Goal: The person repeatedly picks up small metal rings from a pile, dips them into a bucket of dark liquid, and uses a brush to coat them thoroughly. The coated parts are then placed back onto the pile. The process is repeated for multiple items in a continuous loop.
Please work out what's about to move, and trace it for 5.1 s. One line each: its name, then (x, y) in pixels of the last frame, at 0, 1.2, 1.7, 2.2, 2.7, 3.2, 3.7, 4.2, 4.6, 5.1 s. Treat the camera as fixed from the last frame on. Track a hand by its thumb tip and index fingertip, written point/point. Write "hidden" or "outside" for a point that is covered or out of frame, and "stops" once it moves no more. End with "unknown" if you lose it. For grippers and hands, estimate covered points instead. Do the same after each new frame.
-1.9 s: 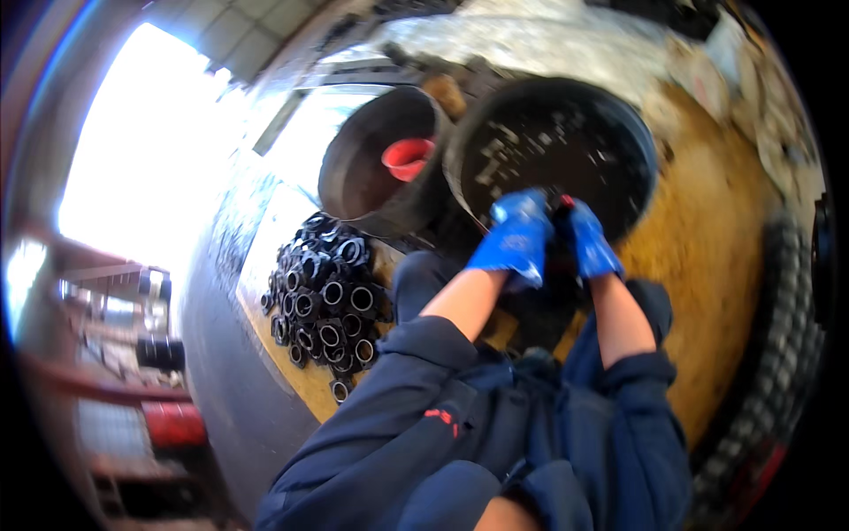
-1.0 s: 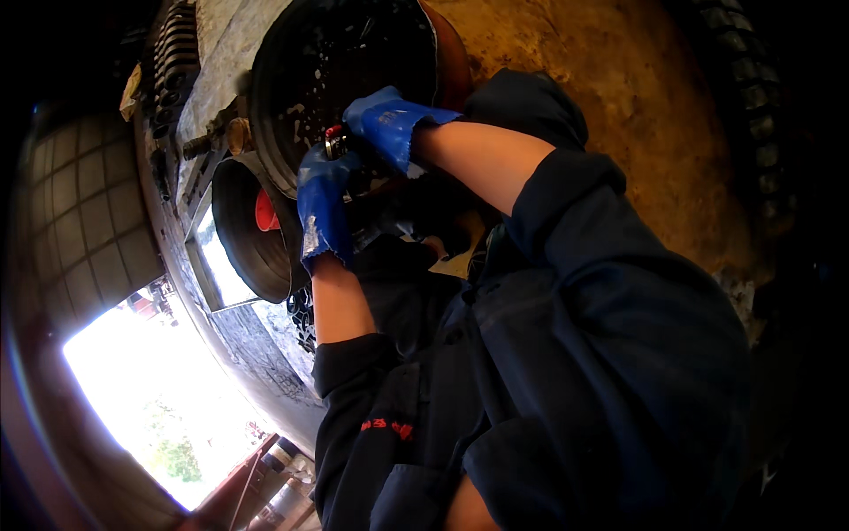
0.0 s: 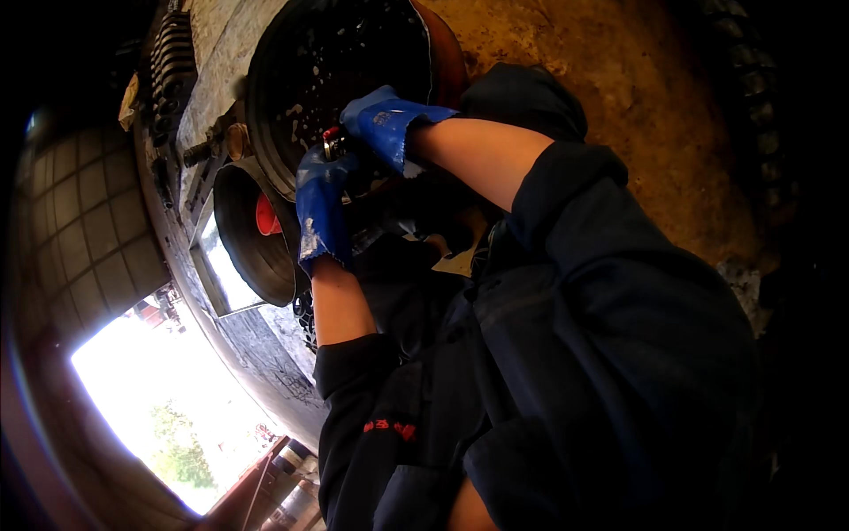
black paintbrush with red tip: (338, 133) (338, 133) (373, 100) (370, 109) (372, 105) (363, 58) (358, 45) outside outside outside
metal ring with dark flange: (332, 146) (334, 148) (348, 130) (277, 217) hidden hidden hidden hidden hidden hidden
left hand: (353, 156)/(344, 152) (354, 153)/(341, 151) (370, 148)/(350, 143) (285, 216)/(289, 207) (298, 379)/(300, 379) (302, 306)/(304, 302) (336, 109)/(323, 114) (322, 104)/(319, 121) (316, 53)/(302, 72) (350, 30)/(346, 33)
right hand: (364, 140)/(360, 131) (365, 139)/(361, 130) (375, 112)/(381, 110) (369, 117)/(360, 111) (370, 111)/(366, 104) (362, 78)/(354, 73) (346, 49)/(358, 41) (349, 5)/(357, 3) outside outside

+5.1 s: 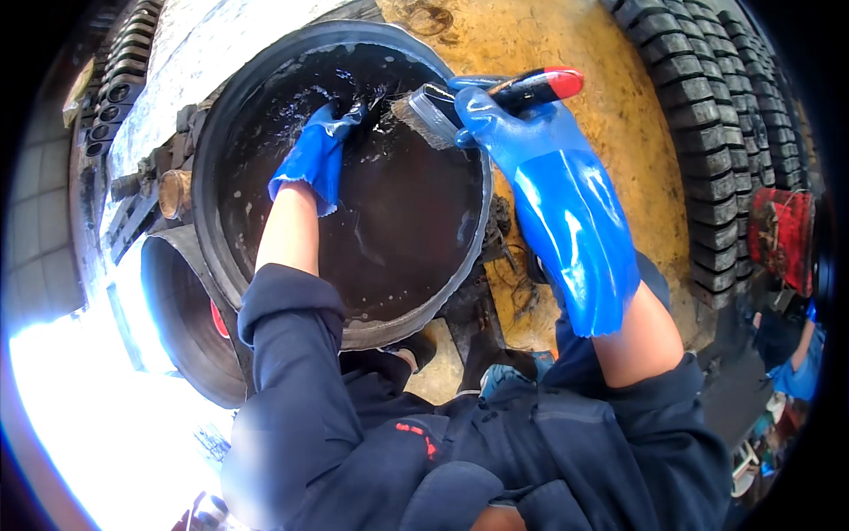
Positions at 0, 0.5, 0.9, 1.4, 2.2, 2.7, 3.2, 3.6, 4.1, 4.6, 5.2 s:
black paintbrush with red tip: (480, 102) (473, 104) (423, 141) (391, 201) (403, 199) (324, 282) (387, 241) (365, 229) (355, 221) (354, 232) (350, 252)
metal ring with dark flange: (361, 112) (364, 112) (332, 99) (294, 221) (338, 283) (322, 297) (346, 272) (316, 260) (311, 255) (303, 267) (304, 272)
left hand: (359, 107)/(343, 101) (370, 126)/(363, 109) (325, 111)/(316, 107) (252, 222)/(274, 210) (296, 299)/(300, 287) (300, 297)/(294, 275) (311, 275)/(312, 260) (270, 274)/(291, 263) (259, 281)/(279, 271) (261, 292)/(283, 278) (265, 294)/(286, 286)
right hand: (456, 94)/(453, 97) (450, 95)/(457, 108) (414, 134)/(422, 147) (404, 223)/(406, 205) (389, 211)/(398, 212) (326, 291)/(321, 282) (387, 248)/(400, 242) (365, 230)/(371, 238) (342, 229)/(350, 220) (349, 238)/(361, 228) (351, 265)/(348, 250)

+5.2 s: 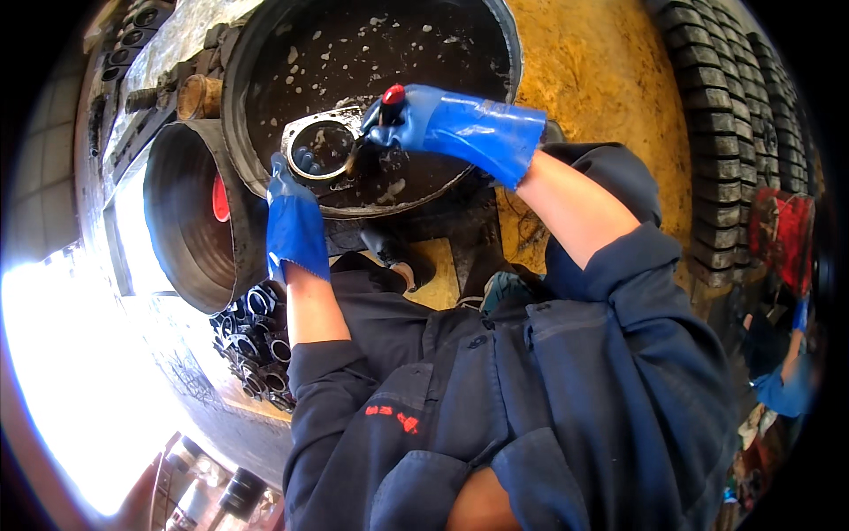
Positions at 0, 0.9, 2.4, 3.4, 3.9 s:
black paintbrush with red tip: (375, 123) (425, 100) (383, 120) (389, 134) (422, 100)
metal ring with dark flange: (322, 147) (342, 141) (346, 147) (354, 146) (355, 151)
left hand: (279, 160)/(299, 163) (295, 134)/(307, 134) (340, 147)/(320, 156) (345, 138)/(330, 141) (339, 137)/(330, 143)
right hand: (375, 133)/(372, 124) (412, 96)/(422, 98) (374, 135)/(388, 131) (379, 140)/(392, 140) (415, 108)/(428, 99)

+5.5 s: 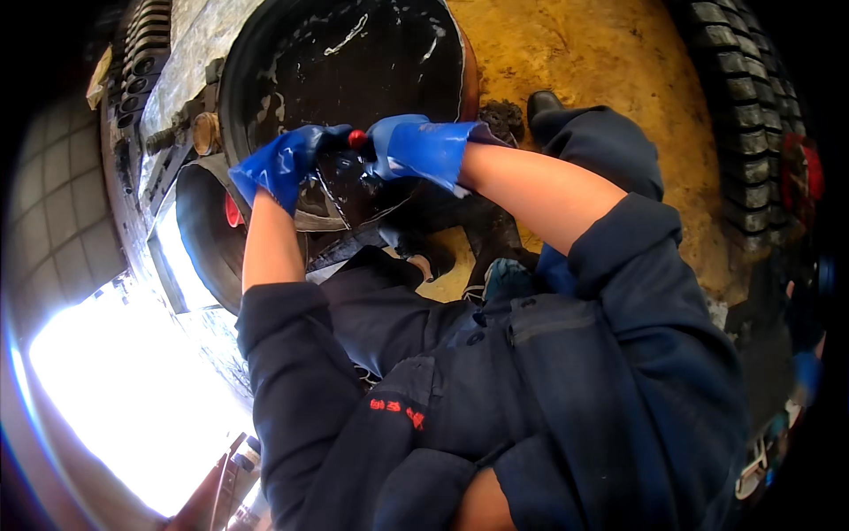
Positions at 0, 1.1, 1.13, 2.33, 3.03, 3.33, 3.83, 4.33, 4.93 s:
black paintbrush with red tip: (362, 149) (370, 123) (366, 122) (382, 112) (339, 163) (372, 134) (319, 120) (340, 108) (323, 124)
metal ring with dark flange: (342, 173) (350, 141) (348, 143) (341, 182) (342, 186) (344, 172) stops
left hand: (338, 144)/(350, 136) (335, 138)/(336, 148) (328, 141)/(334, 150) (297, 163)/(315, 164) (309, 153)/(326, 155) (315, 152)/(327, 157) (317, 165)/(319, 156) (309, 162)/(317, 156) (310, 158)/(322, 157)
right hand: (367, 172)/(380, 161) (373, 143)/(386, 130) (369, 141)/(382, 127) (374, 124)/(374, 114) (361, 164)/(346, 148) (371, 141)/(389, 137) (311, 116)/(314, 112) (331, 112)/(342, 110) (334, 116)/(322, 122)

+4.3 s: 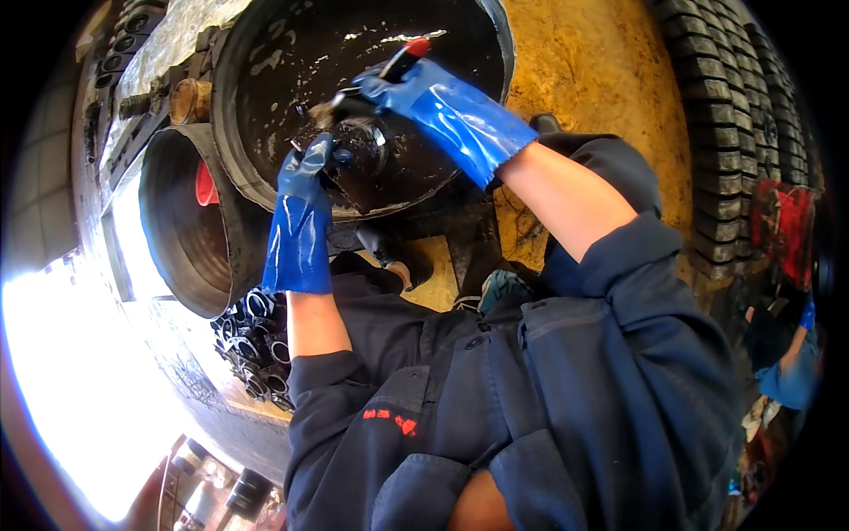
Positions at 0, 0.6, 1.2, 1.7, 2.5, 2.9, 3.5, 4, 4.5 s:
black paintbrush with red tip: (369, 86) (355, 97) (409, 133) (364, 114) (379, 120) (359, 58) (401, 94) (374, 112) (367, 122)
metal ring with dark flange: (353, 153) (350, 160) (340, 158) (348, 166) (327, 150) (341, 159) (309, 141) (352, 140) (350, 142)
left hand: (319, 138)/(326, 135) (314, 137)/(325, 139) (314, 151)/(320, 139) (322, 128)/(327, 126) (288, 138)/(294, 138) (314, 142)/(320, 138) (322, 139)/(313, 133) (381, 153)/(358, 145) (383, 157)/(358, 150)
right hand: (361, 88)/(368, 89) (370, 91)/(354, 94) (393, 131)/(408, 134) (359, 131)/(364, 121) (374, 111)/(384, 115) (381, 55)/(381, 70) (382, 104)/(394, 108) (374, 133)/(379, 119) (377, 147)/(370, 126)

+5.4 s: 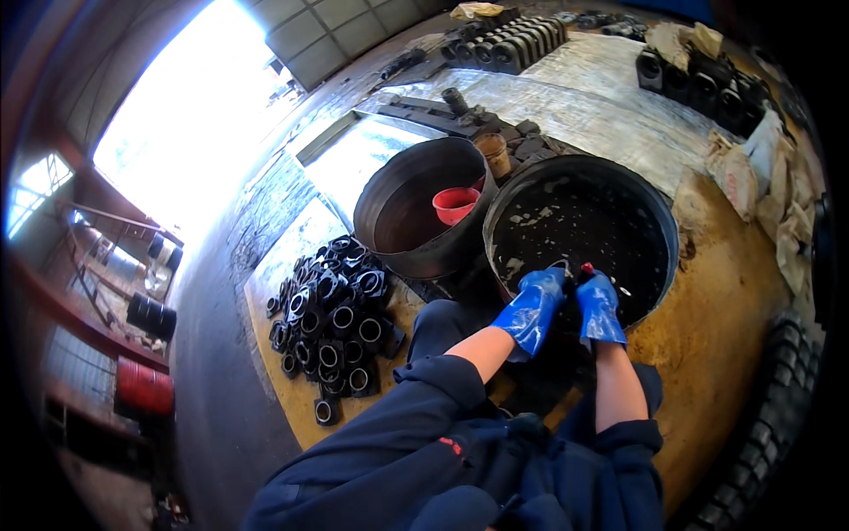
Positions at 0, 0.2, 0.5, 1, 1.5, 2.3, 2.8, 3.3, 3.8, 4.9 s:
black paintbrush with red tip: (585, 272) (584, 271) (585, 271) (585, 271) (585, 273) (587, 272) (585, 271) (576, 267) (555, 260) (589, 271)
metal ring with dark flange: (562, 273) (565, 272) (566, 271) (565, 275) (566, 274) (567, 274) (565, 277) (559, 274) (544, 272) (429, 246)
left hand: (561, 298)/(557, 282) (559, 297)/(557, 282) (559, 299)/(556, 282) (560, 298)/(557, 283) (558, 302)/(555, 284) (559, 298)/(557, 283) (561, 298)/(558, 282) (560, 293)/(562, 279) (553, 286)/(546, 277) (421, 234)/(421, 238)
right hand: (576, 277)/(583, 279) (573, 277)/(580, 278) (574, 276)/(583, 276) (577, 278)/(583, 275) (578, 281)/(583, 275) (577, 280)/(584, 274) (579, 280)/(585, 274) (577, 280)/(579, 276) (564, 278)/(563, 272) (584, 273)/(587, 268)

